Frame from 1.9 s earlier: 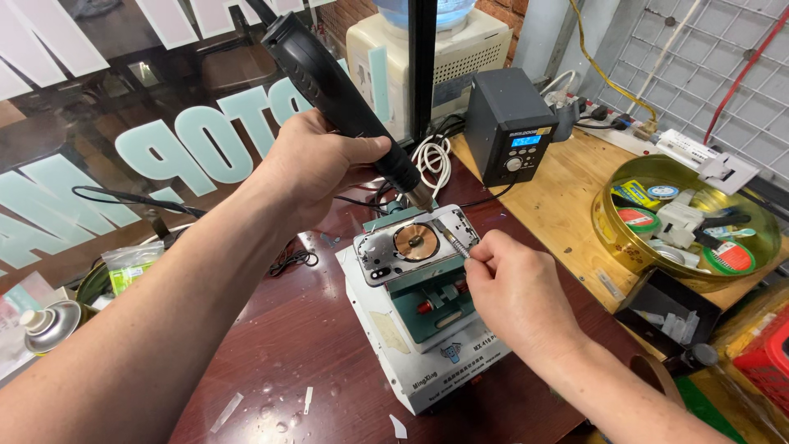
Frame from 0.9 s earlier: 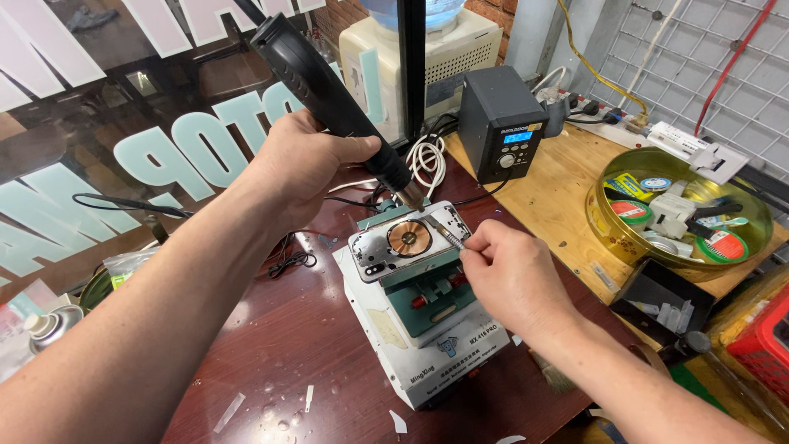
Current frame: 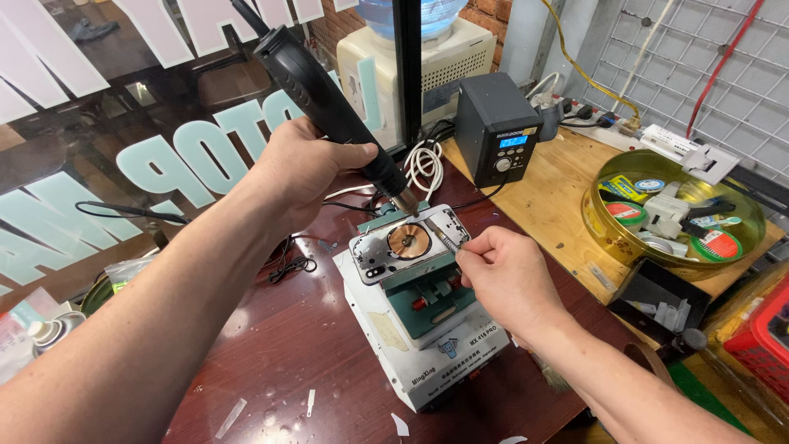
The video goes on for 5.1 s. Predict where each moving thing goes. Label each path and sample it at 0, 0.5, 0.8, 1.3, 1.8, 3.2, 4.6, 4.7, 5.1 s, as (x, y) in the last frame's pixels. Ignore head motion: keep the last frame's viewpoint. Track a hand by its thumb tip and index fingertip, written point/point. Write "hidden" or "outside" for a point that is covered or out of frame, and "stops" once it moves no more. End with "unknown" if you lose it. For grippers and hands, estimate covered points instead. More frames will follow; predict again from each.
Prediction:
black hot air gun: (333, 115) (320, 111) (342, 105) (380, 96) stops
left hand: (368, 148)/(367, 136) (363, 150)/(364, 137) (379, 144)/(377, 130) (415, 133)/(410, 122) stops
right hand: (459, 255)/(459, 261) (460, 256)/(459, 263) (458, 256)/(458, 260) (456, 254)/(455, 260) (459, 252)/(465, 257) (461, 248)/(463, 255) (466, 247)/(474, 252) stops

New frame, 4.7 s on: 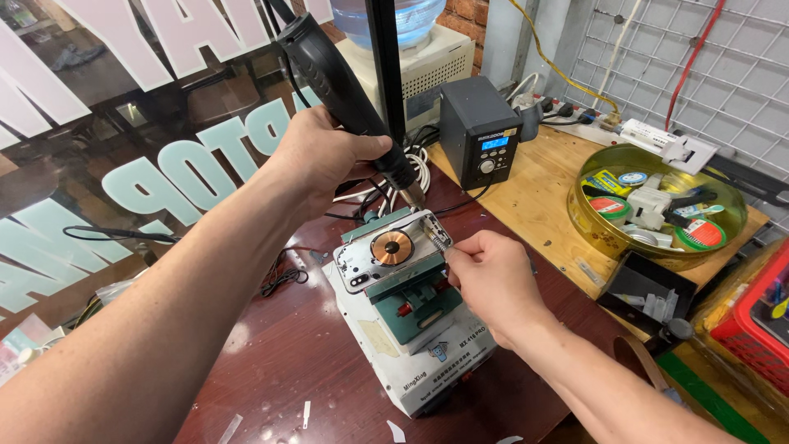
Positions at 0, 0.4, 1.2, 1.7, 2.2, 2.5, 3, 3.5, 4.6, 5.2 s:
black hot air gun: (348, 105) (353, 106) (311, 87) (249, 153) (286, 144) (286, 145) (279, 145) (283, 151) (284, 146) (297, 142)
metal scraper knife: (439, 244) (439, 244) (483, 216) (429, 239) (431, 244) stops
left hand: (386, 142)/(379, 130) (389, 141)/(383, 131) (354, 116)/(343, 105) (281, 159)/(282, 159) (317, 157)/(326, 154) (317, 160)/(326, 155) (312, 158)/(316, 156) (317, 162)/(324, 158) (320, 162)/(323, 157) (329, 161)/(332, 156)
right hand: (447, 253)/(449, 262) (452, 251)/(453, 258) (491, 232)/(494, 236) (442, 248)/(449, 253) (442, 255)/(452, 261) (438, 255)/(448, 264) (439, 255)/(447, 263) (434, 256)/(440, 263) (435, 256)/(444, 264) (438, 248)/(444, 259)

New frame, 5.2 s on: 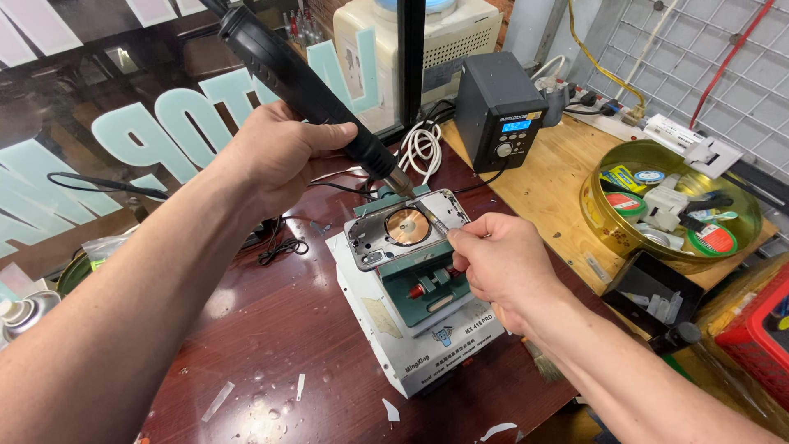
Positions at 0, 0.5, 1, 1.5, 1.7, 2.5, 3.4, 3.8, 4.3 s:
black hot air gun: (316, 102) (299, 93) (225, 121) (220, 126) (238, 126) (285, 125) (210, 127) (147, 210) (175, 275)
metal scraper knife: (441, 231) (465, 214) (461, 220) (441, 223) (440, 223) (434, 223) (459, 217) (391, 234) (428, 273)
left hand: (349, 127)/(351, 122) (334, 111)/(339, 112) (263, 133)/(264, 133) (260, 138)/(260, 133) (277, 138)/(274, 133) (318, 140)/(323, 138) (251, 135)/(250, 133) (180, 220)/(184, 220) (204, 298)/(202, 294)
right hand: (453, 232)/(457, 243) (470, 209)/(473, 221) (467, 212)/(471, 222) (457, 235)/(461, 240) (452, 233)/(457, 241) (450, 238)/(454, 243) (470, 226)/(474, 232) (408, 253)/(409, 251) (446, 294)/(448, 289)

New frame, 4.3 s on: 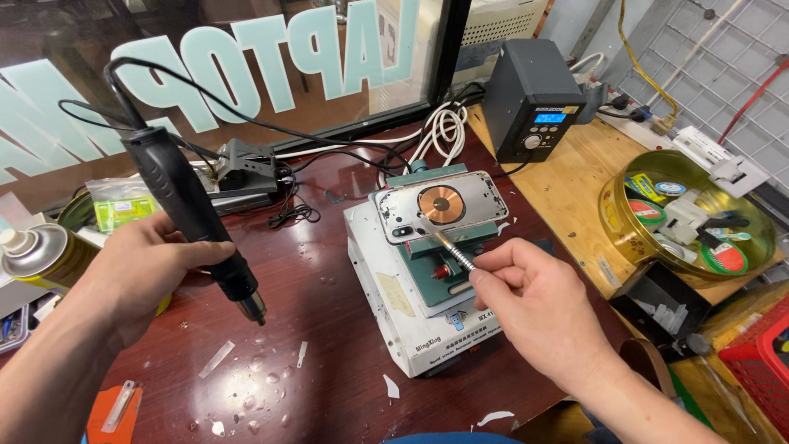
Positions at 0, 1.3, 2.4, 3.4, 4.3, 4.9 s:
black hot air gun: (197, 222) (369, 104) (390, 105) stops
metal scraper knife: (459, 254) (518, 237) (518, 233) (517, 233) (522, 236) (521, 250)
left hand: (225, 249)/(222, 245) (402, 110)/(408, 116) (420, 115)/(419, 119) (418, 114)/(417, 118) stops
right hand: (476, 276)/(476, 273) (529, 254)/(520, 237) (527, 246)/(518, 236) (526, 246)/(516, 240) stops

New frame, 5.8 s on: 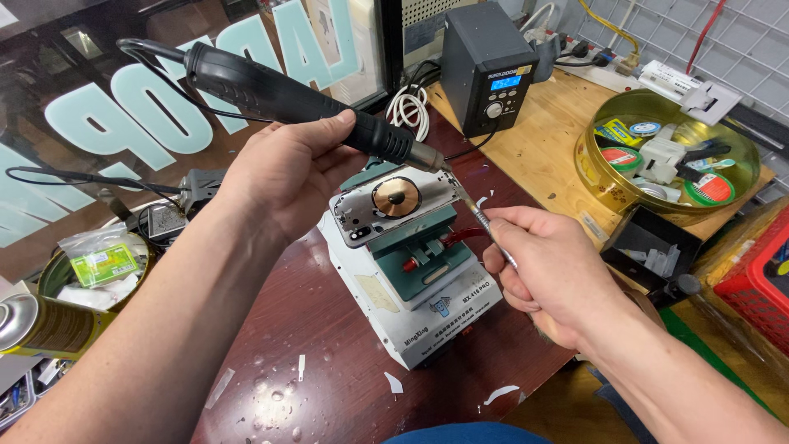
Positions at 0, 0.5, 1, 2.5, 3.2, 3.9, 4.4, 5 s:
black hot air gun: (313, 110) (319, 112) (308, 108) (283, 97) (284, 88) (293, 93) (280, 81) (280, 87)
metal scraper knife: (483, 222) (482, 223) (475, 211) (463, 185) (478, 172) (465, 185) (440, 174) (450, 173)
left hand: (344, 114)/(344, 115) (350, 114)/(353, 119) (341, 112)/(343, 116) (317, 100)/(321, 105) (316, 92)/(317, 98) (321, 98)/(326, 101) (319, 86)/(317, 87) (314, 90)/(311, 94)
right hand: (494, 221)/(480, 221) (493, 225)/(478, 221) (485, 214)/(471, 214) (469, 182)/(464, 186) (483, 173)/(478, 173) (469, 181)/(464, 187) (445, 182)/(442, 186) (463, 178)/(459, 184)

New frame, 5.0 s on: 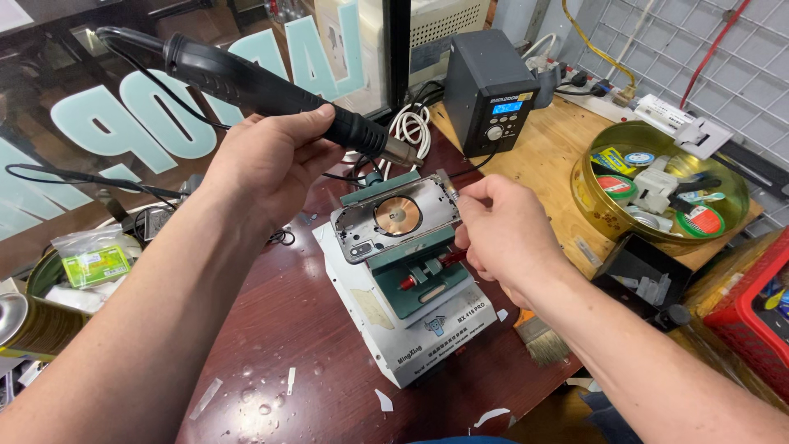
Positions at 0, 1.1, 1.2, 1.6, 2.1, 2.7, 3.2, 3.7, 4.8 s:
black hot air gun: (290, 102) (304, 107) (304, 106) (300, 104) (300, 100) (237, 104) (194, 135) (221, 137) (224, 143)
metal scraper knife: (452, 194) (457, 198) (458, 197) (460, 194) (467, 182) (446, 146) (513, 227) (594, 86) (588, 34)
orange-handled paintbrush: (534, 326) (534, 326) (534, 326) (534, 326) (534, 326) (534, 326) (541, 300) (538, 149) (537, 117)
left hand: (323, 107)/(319, 110) (339, 112)/(337, 114) (335, 112)/(335, 114) (334, 112)/(335, 110) (333, 106)/(332, 104) (270, 101)/(271, 111) (225, 130)/(233, 143) (251, 136)/(253, 146) (253, 139)/(259, 150)
right hand: (465, 199)/(461, 205) (467, 206)/(463, 212) (471, 208)/(467, 212) (471, 197)/(466, 203) (477, 178)/(474, 187) (447, 159)/(447, 162) (502, 245)/(518, 240) (571, 97)/(576, 137) (542, 76)/(545, 103)

